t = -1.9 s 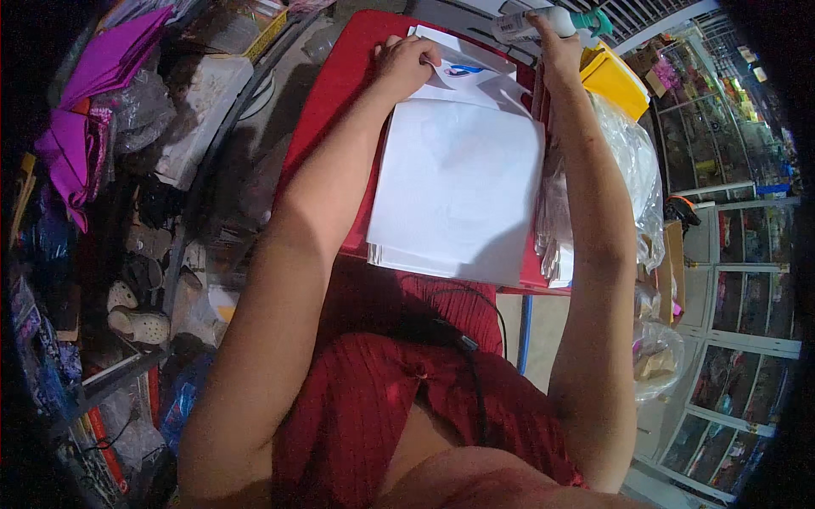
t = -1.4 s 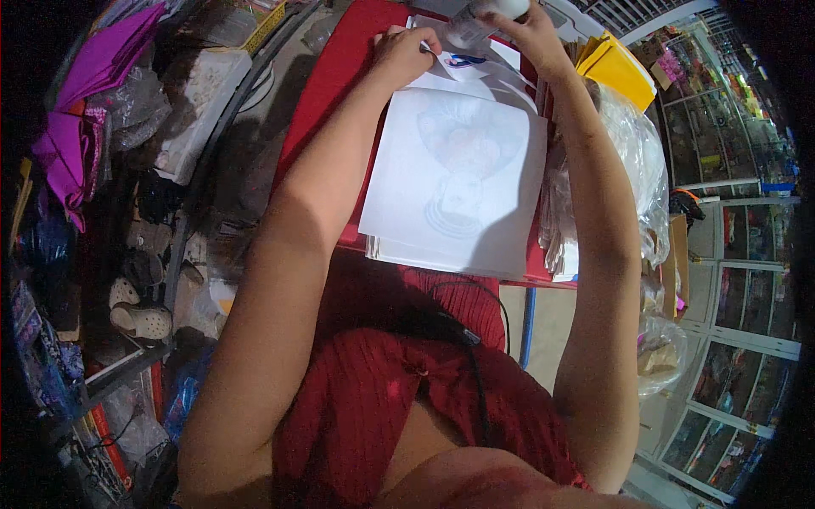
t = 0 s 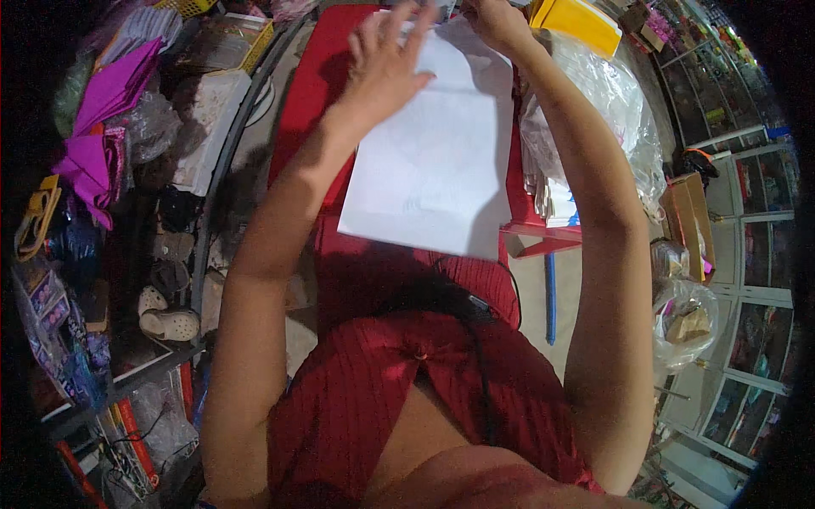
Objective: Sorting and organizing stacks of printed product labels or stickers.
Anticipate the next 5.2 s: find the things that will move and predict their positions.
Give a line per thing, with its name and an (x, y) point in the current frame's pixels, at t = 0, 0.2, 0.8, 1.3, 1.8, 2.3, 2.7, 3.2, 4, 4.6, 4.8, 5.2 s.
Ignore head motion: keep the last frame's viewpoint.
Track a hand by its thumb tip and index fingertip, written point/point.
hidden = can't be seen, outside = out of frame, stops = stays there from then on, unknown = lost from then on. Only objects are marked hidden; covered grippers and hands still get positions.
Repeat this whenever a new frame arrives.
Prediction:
white sheet with blue printed figure: (430, 137) (432, 140) (433, 156) (435, 164) (436, 156) (431, 188) (430, 192) (427, 191) (436, 182) stops
left hand: (427, 59)/(415, 15) (447, 128)/(458, 97) (453, 173)/(444, 125) (457, 174)/(454, 125) (466, 164)/(472, 99) (463, 175)/(467, 141) (393, 173)/(400, 142) (393, 129)/(372, 112) (387, 114)/(396, 100) (389, 103)/(399, 88) (391, 103)/(400, 84) (384, 104)/(388, 80)
right hand: (470, 12)/(476, 18) (467, 3)/(474, 8) (470, 14)/(486, 18) (500, 31)/(497, 32) (491, 18)/(490, 18) (483, 176)/(479, 153) (467, 182)/(457, 160) (463, 181)/(448, 161) (510, 149)/(512, 134) (503, 127)/(500, 121) (506, 124)/(501, 119) (497, 133)/(495, 119)

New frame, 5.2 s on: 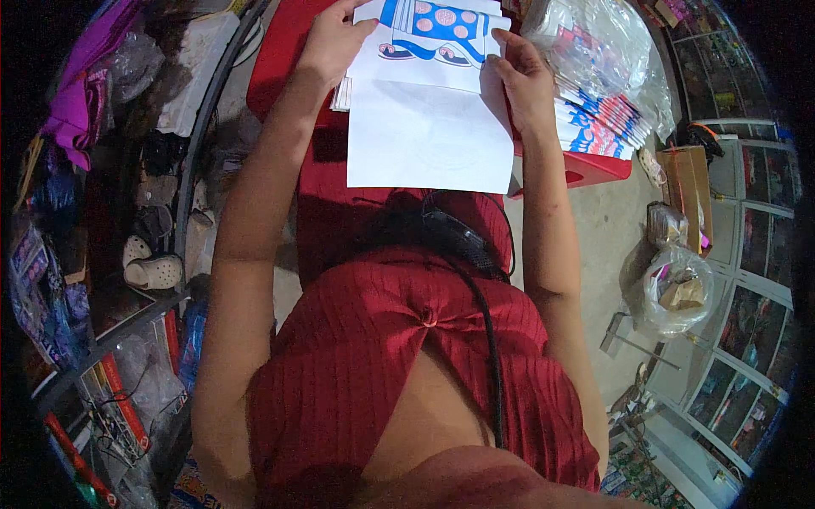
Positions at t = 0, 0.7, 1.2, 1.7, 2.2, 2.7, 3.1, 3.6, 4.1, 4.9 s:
left hand: (375, 20)/outside (375, 41)/(377, 13) (378, 48)/(378, 14) (381, 50)/(379, 12) (375, 45)/(398, 8) (400, 55)/(442, 37) (392, 55)/(435, 35) (390, 56)/(447, 34) (384, 59)/(441, 45) (388, 62)/(434, 44)
right hand: (496, 52)/(494, 38) (489, 66)/(490, 47) (495, 70)/(490, 49) (492, 73)/(489, 49) (492, 70)/(490, 40) (487, 66)/(474, 36) (476, 59)/(469, 26) (491, 11)/outside (496, 28)/(501, 6) (478, 106)/(510, 77)

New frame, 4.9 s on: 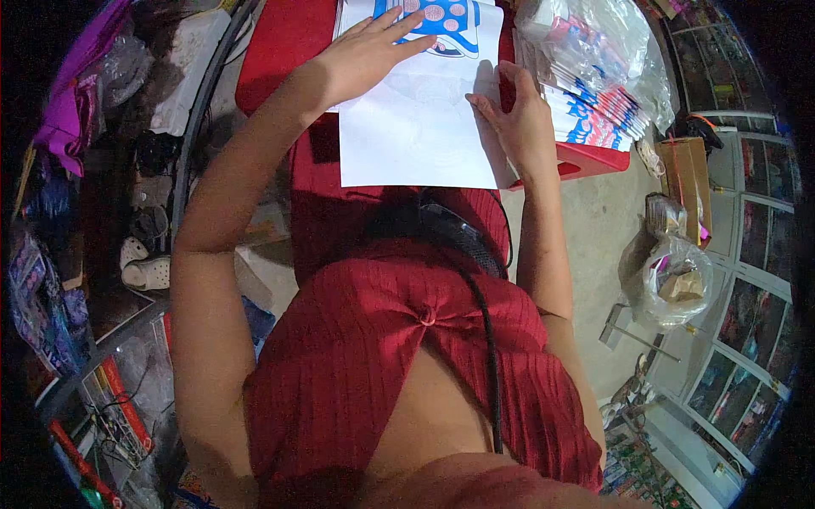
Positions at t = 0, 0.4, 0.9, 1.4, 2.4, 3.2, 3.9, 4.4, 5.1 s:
white sheet with blue printed figure: (423, 89) (422, 88) (419, 84) (418, 86) (420, 83) (421, 84) (419, 81) (412, 70) (419, 61)
left hand: (379, 54)/(427, 35) (382, 52)/(428, 33) (367, 51)/(418, 35) (397, 42)/(414, 20) (385, 44)/outside (405, 81)/(426, 68) (420, 31)/(434, 11) (415, 54)/(438, 39) (384, 27)/(361, 1)
right hand: (472, 97)/(505, 67) (471, 98)/(503, 68) (437, 50)/(430, 31) (434, 46)/(431, 22) (437, 45)/(472, 8) outside (473, 160)/(464, 133) (482, 113)/(483, 99) (437, 32)/(447, 27)

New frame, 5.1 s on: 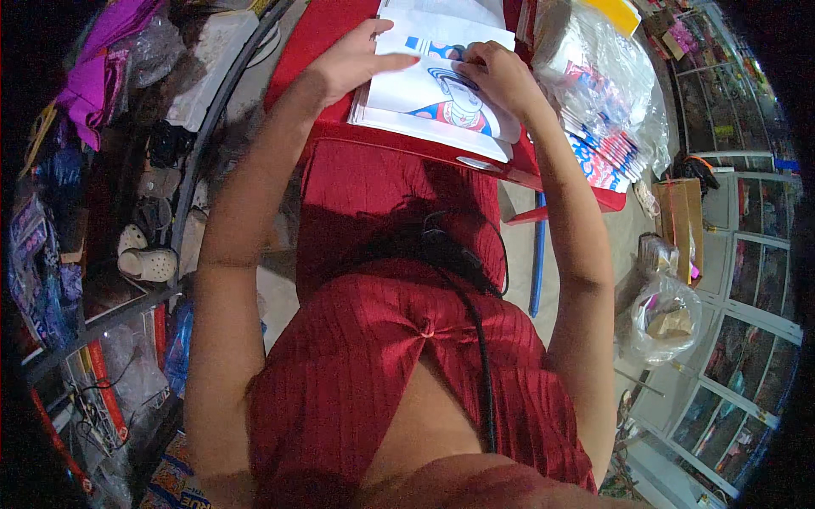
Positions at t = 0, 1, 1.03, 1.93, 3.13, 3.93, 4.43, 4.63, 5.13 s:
left hand: (412, 57)/(393, 28) (456, 120)/(460, 89) (456, 120)/(460, 89) (456, 119)/(460, 86) (441, 109)/(457, 87) (383, 105)/(407, 70) (385, 65)/(390, 48) (425, 50)/(428, 27) (423, 53)/(419, 43)
right hand: (459, 67)/(469, 62) (485, 65)/(486, 53) (485, 66)/(486, 53) (491, 64)/(499, 52) (458, 140)/(462, 118) (484, 172)/(488, 132) (487, 146)/(483, 130) (485, 146)/(479, 129) (492, 142)/(492, 120)

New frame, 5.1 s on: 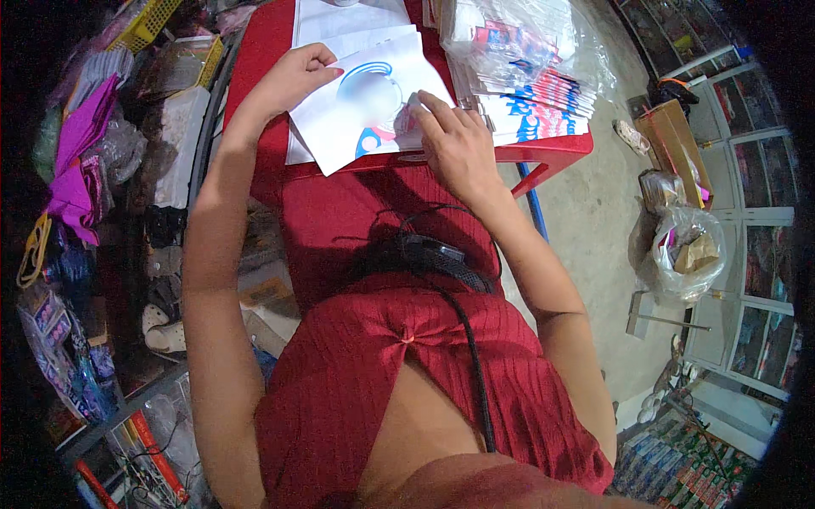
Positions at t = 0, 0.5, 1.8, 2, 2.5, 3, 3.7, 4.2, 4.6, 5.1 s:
clear spray bottle with green nozzle: (341, 3) (341, 3) (341, 3) (341, 3) (341, 3) (341, 3) (341, 3) (341, 3) (341, 3) outside
white sheet with blue printed figure: (371, 104) (379, 110) (673, 191) (671, 163) (472, 74) (526, 19) (512, 68) (509, 74) (500, 74) hidden
plastic-wrapped bundle of printed sheets: (509, 33) (509, 33) (519, 29) (524, 29) (512, 15) outside (521, 20) (520, 17) (495, 6) (495, 6)
left hand: (340, 76)/(336, 69) (345, 84)/(349, 73) (466, 55)/(490, 35) (469, 39)/(476, 33) outside/(481, 2) outside outside outside (315, 11)/(313, 12) (328, 25)/(320, 28)
right hand: (425, 132)/(416, 112) (433, 139)/(411, 99) (641, 179)/(662, 161) (642, 180)/(649, 154) (537, 96)/(498, 65) (562, 47)/(540, 39) (561, 86)/(547, 69) (548, 93)/(552, 73) (547, 78)/(554, 68) outside

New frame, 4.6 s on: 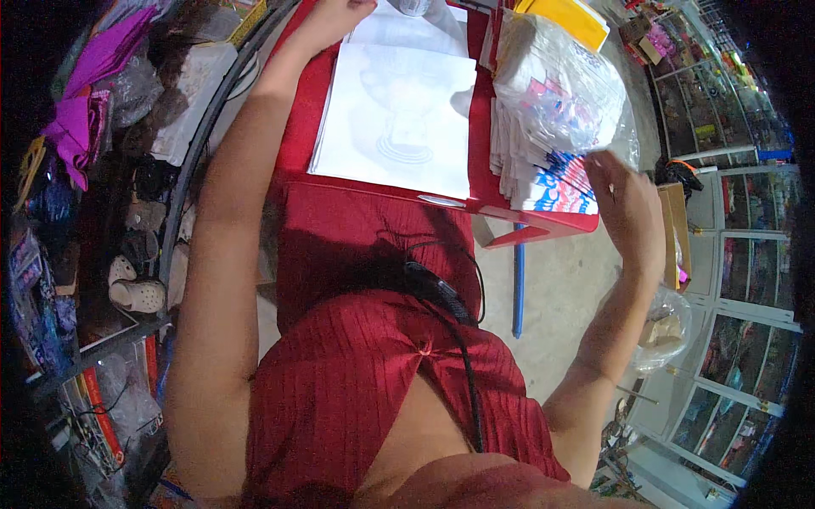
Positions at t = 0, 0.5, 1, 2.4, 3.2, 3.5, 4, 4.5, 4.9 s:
clear spray bottle with green nozzle: (411, 6) outside outside outside hidden hidden hidden hidden hidden
white sheet with blue printed figure: (397, 104) (397, 104) (409, 104) (403, 111) (398, 105) (402, 122) (398, 167) (375, 170) (393, 163)
left hand: (379, 10)/(375, 9) (386, 28)/(374, 28) (382, 41)/(376, 14) (378, 14)/(381, 27) (388, 14)/(379, 6) (385, 29)/(375, 9) (386, 133)/(371, 64) (364, 133)/(345, 66) (355, 109)/(343, 55)
right hand: (584, 163)/(592, 153) (427, 0)/outside outside (434, 3)/outside (443, 22)/outside (460, 12)/outside (446, 109)/(427, 75) (430, 164)/(409, 129) (443, 140)/(417, 113)

